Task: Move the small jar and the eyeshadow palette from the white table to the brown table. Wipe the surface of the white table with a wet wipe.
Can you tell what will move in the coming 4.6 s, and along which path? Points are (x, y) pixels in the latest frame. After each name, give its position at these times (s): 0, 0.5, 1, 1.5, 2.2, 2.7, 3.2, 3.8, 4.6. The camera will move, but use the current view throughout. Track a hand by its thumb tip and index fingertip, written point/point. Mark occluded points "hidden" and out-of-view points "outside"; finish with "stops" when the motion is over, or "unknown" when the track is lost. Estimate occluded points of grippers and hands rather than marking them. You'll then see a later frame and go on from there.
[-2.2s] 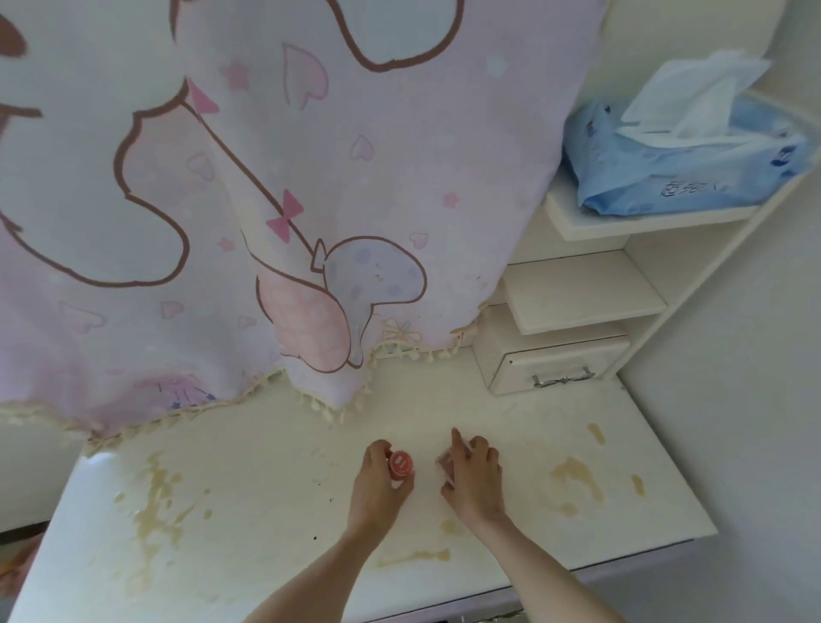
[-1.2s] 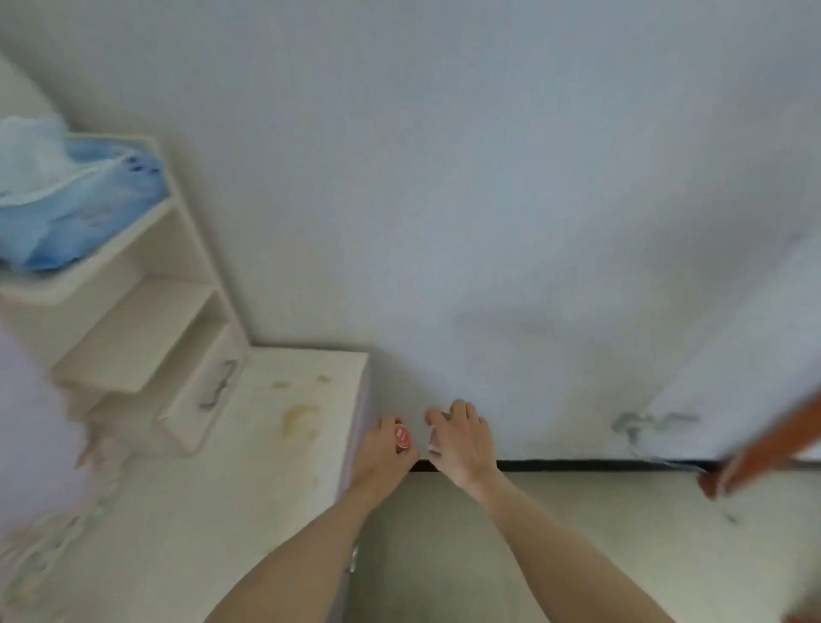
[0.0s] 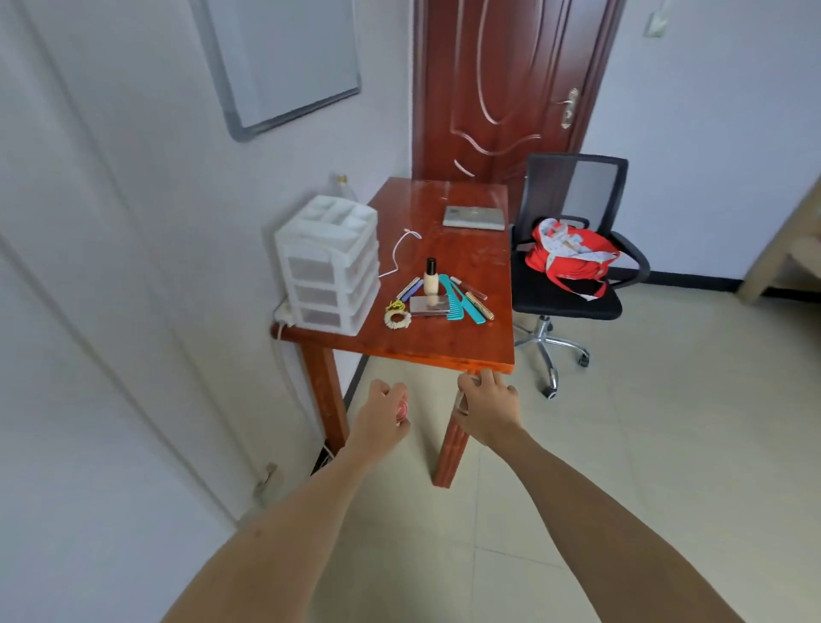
small round pink jar: (403, 409) (425, 342) (429, 329) (429, 322) (428, 321) (428, 320) (428, 320) hidden hidden
small clear pink eyeshadow palette: (459, 405) (469, 355) (454, 336) (456, 338) (458, 323) (465, 324) (465, 324) hidden hidden
left hand: (409, 416)/(405, 392) (430, 344)/(432, 329) (432, 328)/(436, 317) (433, 330)/(440, 316) (434, 330)/(440, 310) (429, 292)/(436, 267) (366, 253)/(359, 216) outside unknown
right hand: (457, 406)/(462, 385) (459, 358)/(466, 342) (442, 335)/(448, 321) (446, 335)/(454, 325) (454, 328)/(457, 313) (451, 283)/(456, 260) (400, 227)/(396, 215) (8, 304)/outside unknown

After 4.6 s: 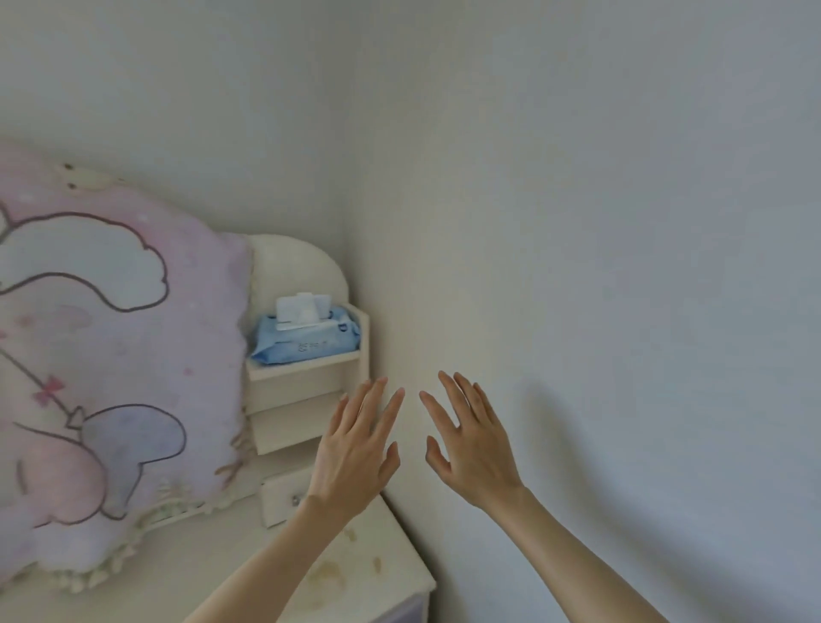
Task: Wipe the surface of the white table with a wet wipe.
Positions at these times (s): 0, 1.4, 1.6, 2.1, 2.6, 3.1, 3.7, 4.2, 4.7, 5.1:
white wet wipe: hidden hidden hidden (310, 312) (326, 311) (326, 456) (332, 493) (354, 523) (341, 553) (370, 563)
left hand: (393, 444)/(397, 394) (294, 337)/(287, 336) (295, 337)/(287, 337) (296, 335)/(286, 332) (297, 332)/(287, 325) (330, 461)/(322, 442) (311, 479)/(316, 480) (332, 543)/(330, 552) (279, 590)/(262, 593) (271, 594)/(259, 602)
right hand: (433, 436)/(428, 395) (318, 318)/(307, 317) (319, 325)/(314, 327) (326, 298)/(316, 299) (354, 279)/(344, 281) (331, 439)/(325, 444) (351, 491)/(343, 488) (378, 550)/(379, 543) (327, 549)/(329, 535) (359, 557)/(348, 543)

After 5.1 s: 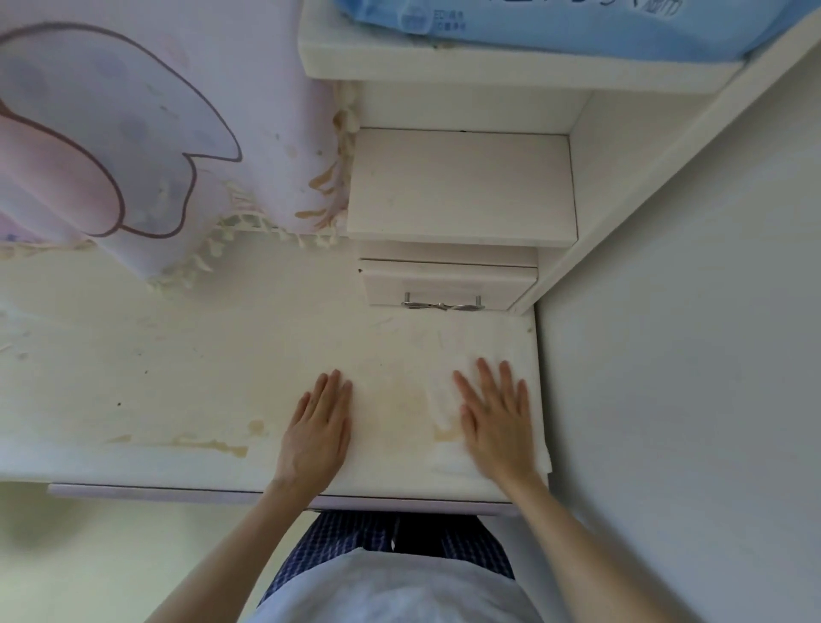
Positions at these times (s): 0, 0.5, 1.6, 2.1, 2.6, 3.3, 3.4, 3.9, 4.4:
white wet wipe: (477, 421) (440, 412) (350, 419) (361, 404) (181, 402) (90, 404) (111, 380) (21, 422) (33, 336)
left hand: (344, 407)/(339, 388) (346, 408)/(342, 391) (281, 498)/(240, 485) (215, 497)/(166, 490) (103, 497)/(85, 483) (22, 479)/outside outside outside outside
right hand: (467, 407)/(462, 374) (422, 396)/(413, 367) (322, 459)/(304, 425) (333, 423)/(328, 395) (159, 419)/(156, 390) (64, 418)/(60, 392) (84, 384)/(80, 360) outside (5, 311)/(39, 284)

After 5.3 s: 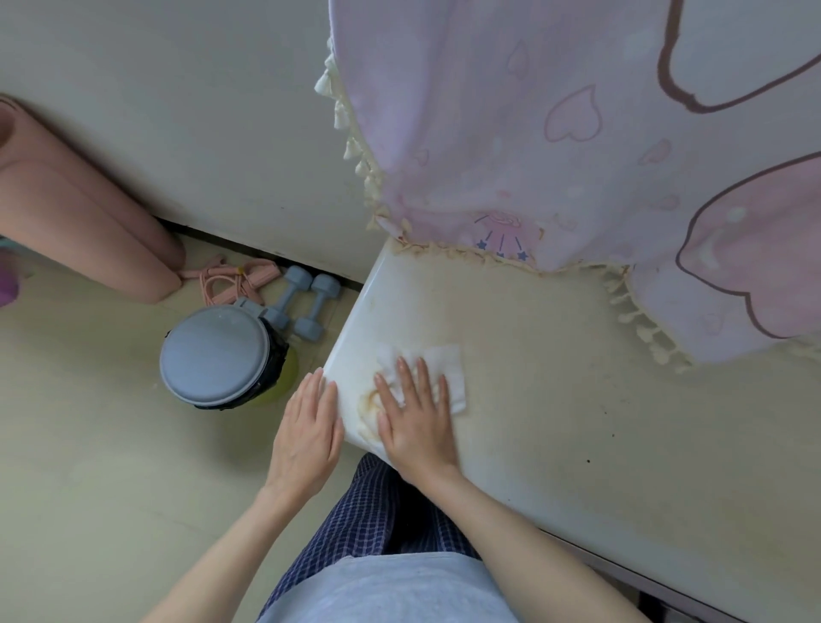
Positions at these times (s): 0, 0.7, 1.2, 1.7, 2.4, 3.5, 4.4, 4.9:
white wet wipe: (413, 392) (364, 366) (245, 393) (132, 467) outside (217, 428) (201, 382) hidden
round blue-gray trash can lid: (214, 355) (214, 355) (214, 355) (214, 355) (214, 355) (190, 364) (152, 364) (159, 383)
left hand: (337, 413)/(325, 387) (293, 381)/(303, 355) (214, 384)/(231, 358) (54, 470)/(81, 432) outside (184, 402)/(193, 380) (167, 368)/(170, 362) (188, 398)/(192, 397)
right hand: (382, 409)/(383, 369) (332, 399)/(363, 366) (270, 389)/(270, 359) (123, 461)/(161, 413) (9, 496)/(25, 463) (216, 439)/(228, 432) (211, 395)/(228, 380) (242, 421)/(242, 410)

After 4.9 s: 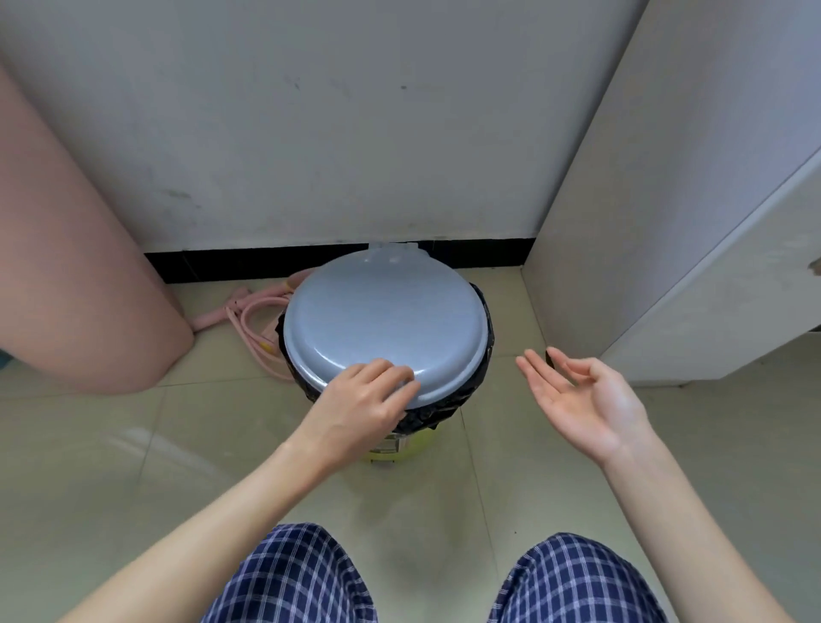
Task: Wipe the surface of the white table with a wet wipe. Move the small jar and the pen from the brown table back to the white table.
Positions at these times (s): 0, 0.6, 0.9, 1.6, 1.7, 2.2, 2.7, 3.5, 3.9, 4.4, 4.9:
left hand: (391, 403)/(406, 390) (502, 304)/(539, 198) unknown
right hand: (555, 363)/(540, 346) (667, 261)/(639, 209) unknown

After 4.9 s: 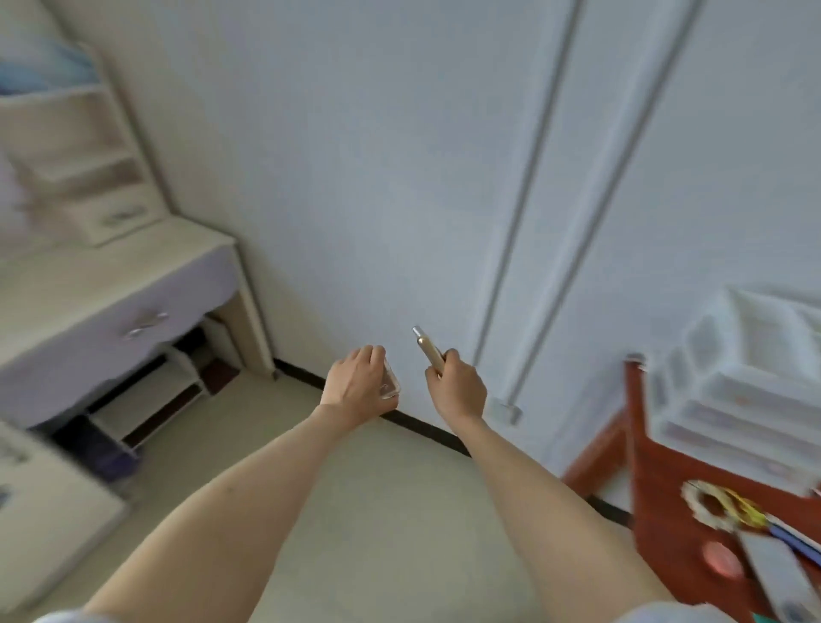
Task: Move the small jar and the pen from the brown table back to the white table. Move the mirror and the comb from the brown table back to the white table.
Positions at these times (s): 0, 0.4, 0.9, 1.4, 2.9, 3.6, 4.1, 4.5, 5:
small clear pink eyeshadow palette: (389, 383) (120, 379) outside outside outside outside hidden hidden hidden
gold and white-capped makeup pens: (430, 351) (160, 331) outside outside outside outside hidden hidden hidden
left hand: (395, 388)/(382, 360) (123, 383)/(107, 372) outside outside outside outside (144, 263)/(164, 228) (301, 322)/(368, 288) (621, 500)/(682, 475)
right hand: (434, 367)/(441, 372) (177, 345)/(191, 345) outside outside outside outside/(13, 289) (178, 293)/(205, 277) (368, 371)/(411, 357) (734, 609)/outside

